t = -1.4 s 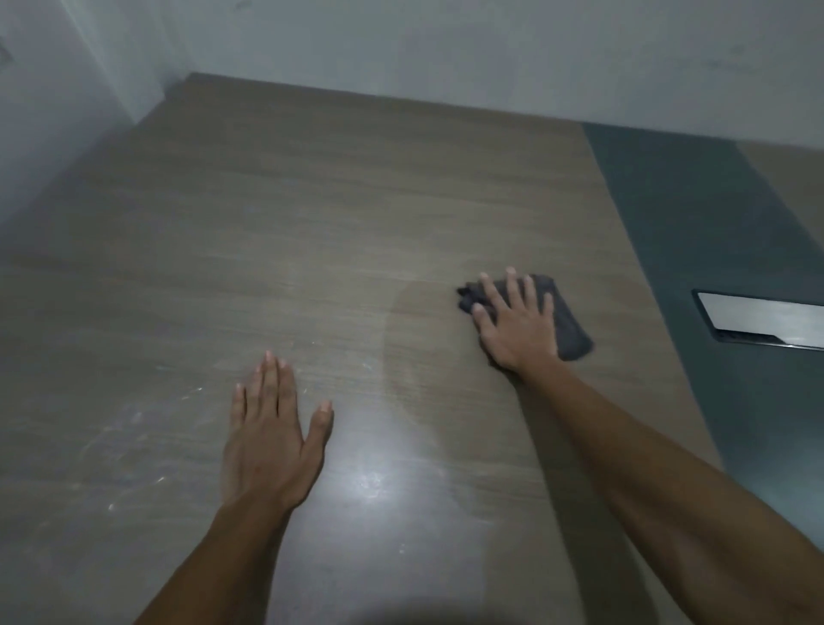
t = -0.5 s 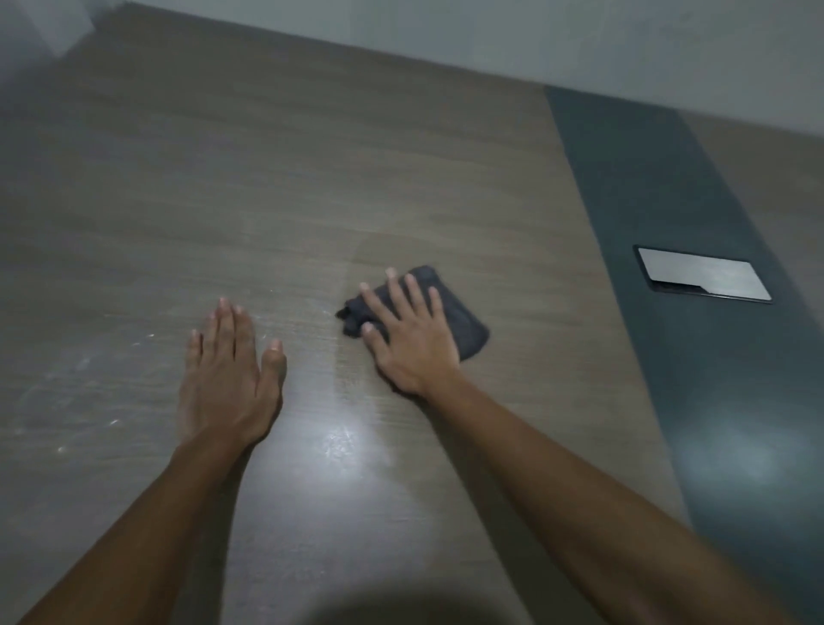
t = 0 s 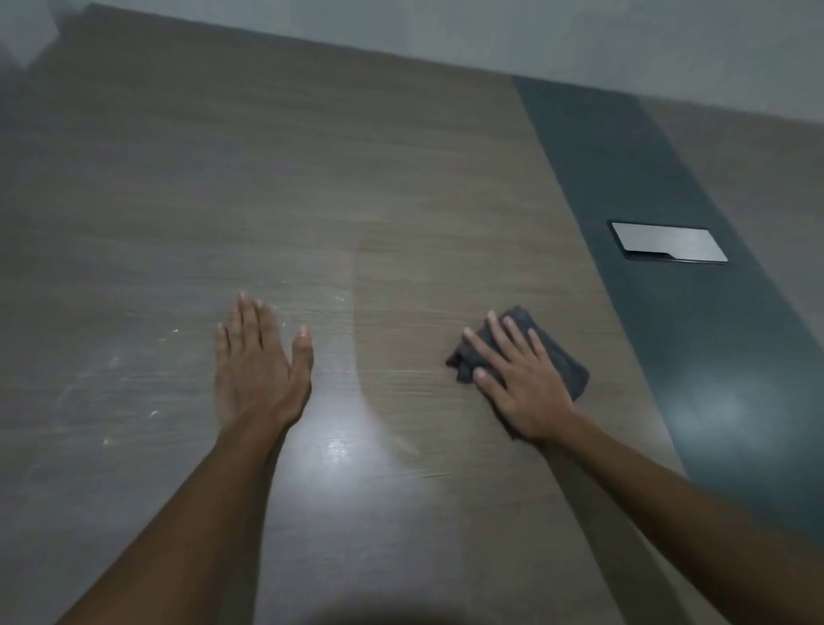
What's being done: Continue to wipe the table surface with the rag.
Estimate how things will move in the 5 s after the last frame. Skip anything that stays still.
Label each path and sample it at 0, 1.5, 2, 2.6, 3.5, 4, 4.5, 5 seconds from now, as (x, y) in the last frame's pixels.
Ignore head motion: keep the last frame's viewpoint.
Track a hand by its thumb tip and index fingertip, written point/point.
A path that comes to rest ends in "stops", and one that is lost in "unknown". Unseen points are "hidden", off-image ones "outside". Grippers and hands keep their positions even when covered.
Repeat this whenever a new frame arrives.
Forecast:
dark gray folded rag: (520, 361) outside outside (355, 580) (364, 291) (286, 231) (386, 283) (321, 213)
left hand: (298, 330)/(253, 302) (291, 556)/(245, 490) (288, 554)/(245, 488) (137, 503)/(108, 439) (118, 284)/(94, 252) (138, 245)/(116, 216) stops
right hand: (472, 364)/(465, 324) outside outside (277, 617)/(288, 531) (311, 278)/(340, 248) (232, 234)/(252, 203) (339, 280)/(360, 251) (271, 206)/(292, 183)

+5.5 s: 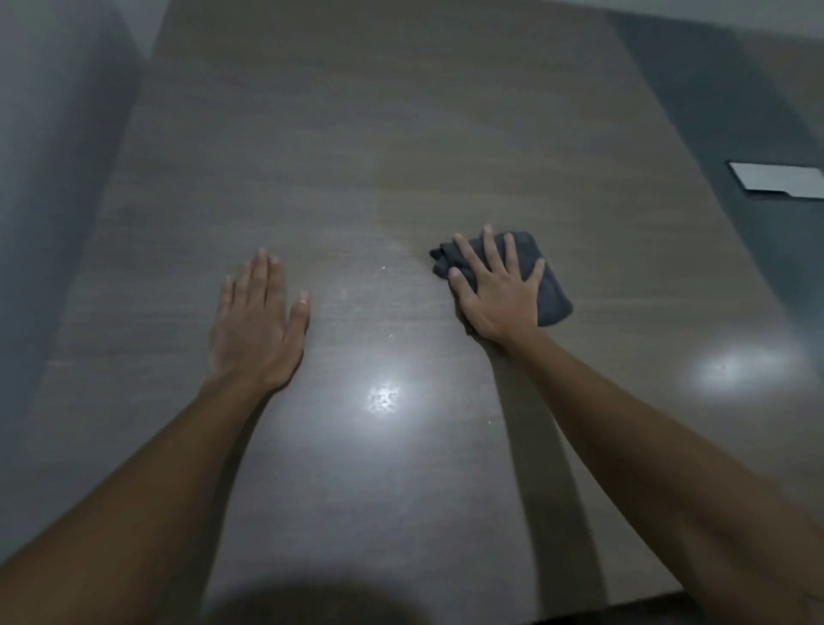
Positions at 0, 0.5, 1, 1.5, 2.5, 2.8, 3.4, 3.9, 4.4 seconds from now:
dark gray folded rag: (506, 277) (501, 474) (478, 388) (436, 220) (397, 330) (425, 509) (490, 550) (407, 444) (399, 227)
left hand: (297, 296)/(267, 260) (288, 433)/(252, 377) (287, 375)/(246, 329) (291, 238)/(256, 208) (277, 344)/(247, 305) (272, 434)/(240, 381) (271, 441)/(237, 387) (269, 396)/(237, 347) (295, 275)/(264, 241)
right hand: (454, 271)/(461, 238) (438, 485)/(444, 427) (419, 384)/(431, 339) (388, 210)/(397, 182) (348, 377)/(338, 334) (386, 573)/(349, 521) (459, 613)/(414, 561) (354, 484)/(338, 430) (353, 237)/(351, 206)

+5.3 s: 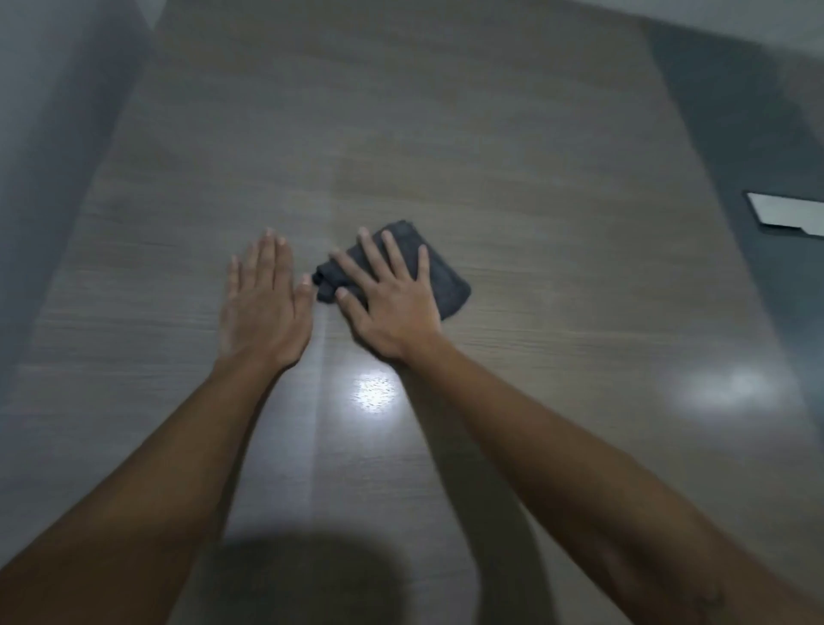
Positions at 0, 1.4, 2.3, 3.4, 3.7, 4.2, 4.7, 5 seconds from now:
dark gray folded rag: (395, 273) (601, 322) (559, 239) (486, 178) (475, 145) (355, 146) (334, 299) (338, 436)
left hand: (300, 278)/(273, 242) (319, 277)/(284, 240) (296, 198)/(270, 167) (247, 148)/(220, 126) (245, 147)/(219, 121) (215, 196)/(193, 166) (196, 341)/(170, 291) (165, 483)/(135, 413)
right hand: (345, 300)/(342, 260) (550, 294)/(567, 266) (515, 220)/(533, 197) (444, 171)/(454, 148) (434, 125)/(450, 105) (307, 153)/(311, 124) (271, 312)/(277, 268) (267, 467)/(270, 406)

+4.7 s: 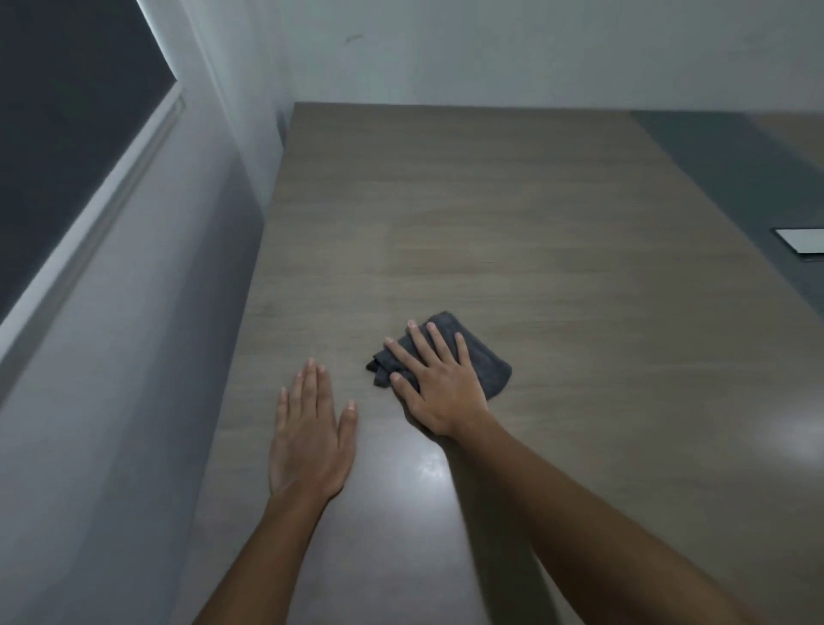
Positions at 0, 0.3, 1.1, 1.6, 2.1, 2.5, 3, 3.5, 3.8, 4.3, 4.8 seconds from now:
dark gray folded rag: (442, 360) (469, 476) (450, 578) (425, 389) (421, 254) (428, 244) (385, 246) (355, 221) (356, 261) (285, 244) (307, 240)
left hand: (345, 403)/(314, 367) (343, 523)/(307, 466) (293, 559)/(260, 499) (303, 410)/(275, 371) (304, 296)/(277, 268) (305, 268)/(276, 248) (303, 276)/(273, 255) (296, 305)/(263, 282) (291, 335)/(256, 311) (287, 337)/(248, 314) (285, 350)/(242, 327)
right hand: (396, 375)/(391, 340) (415, 508)/(407, 455) (379, 586)/(392, 518) (374, 389)/(386, 349) (375, 247)/(386, 226) (399, 256)/(395, 234) (360, 269)/(347, 247) (319, 232)/(318, 210) (335, 290)/(314, 269) (261, 274)/(246, 252) (272, 256)/(263, 234)

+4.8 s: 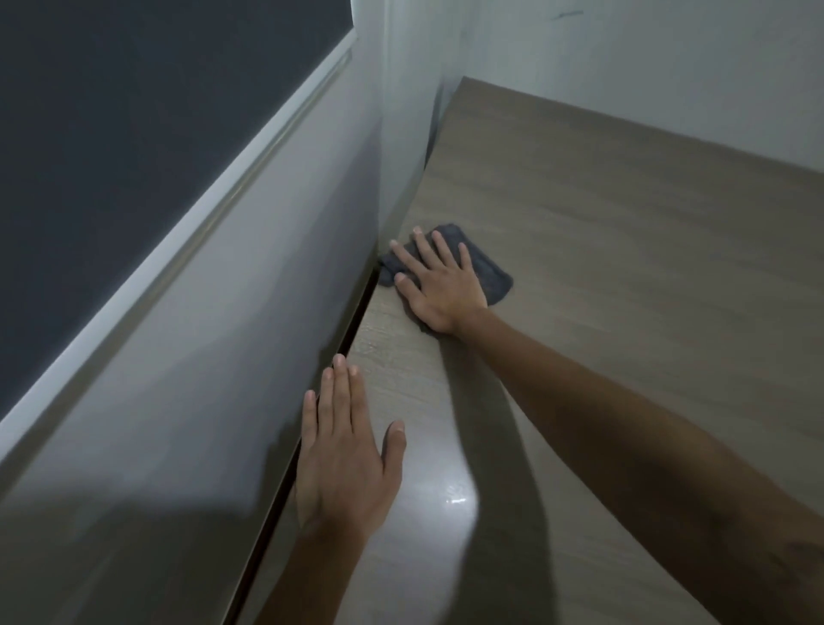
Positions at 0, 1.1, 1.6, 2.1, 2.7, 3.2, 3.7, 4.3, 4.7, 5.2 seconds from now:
dark gray folded rag: (445, 267) (428, 310) (413, 313) (385, 342) (496, 458) outside (469, 496) outside outside outside
left hand: (391, 420)/(347, 369) (351, 558)/(288, 502) (357, 559)/(290, 501) (339, 587)/(268, 533) outside outside outside outside outside outside
right hand: (400, 276)/(396, 243) (374, 321)/(380, 284) (371, 322)/(367, 285) (339, 362)/(337, 322) (439, 467)/(430, 408) outside (427, 534)/(412, 470) outside outside outside

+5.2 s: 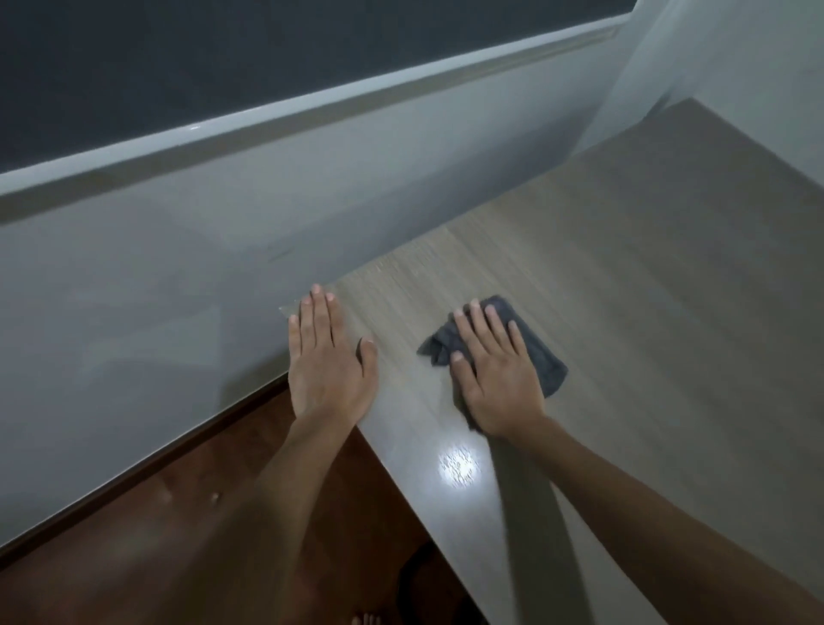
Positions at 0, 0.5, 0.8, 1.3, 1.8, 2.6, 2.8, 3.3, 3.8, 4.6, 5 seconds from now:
dark gray folded rag: (497, 348) (438, 291) (471, 283) (460, 327) (488, 296) (522, 298) (465, 307) (387, 290) (348, 308) (415, 420) (359, 331)
left hand: (360, 335)/(321, 293) (362, 331)/(322, 291) (362, 331)/(321, 291) (357, 317)/(329, 274) (415, 233)/(424, 204) (491, 217)/(507, 198) stops
right hand: (460, 353)/(462, 312) (413, 314)/(407, 277) (432, 280)/(434, 250) (414, 321)/(430, 291) (457, 277)/(486, 262) (493, 272)/(528, 268) (436, 281)/(476, 276) (356, 271)/(397, 259) (319, 287)/(364, 271) (389, 386)/(433, 374) (332, 305)/(379, 296)

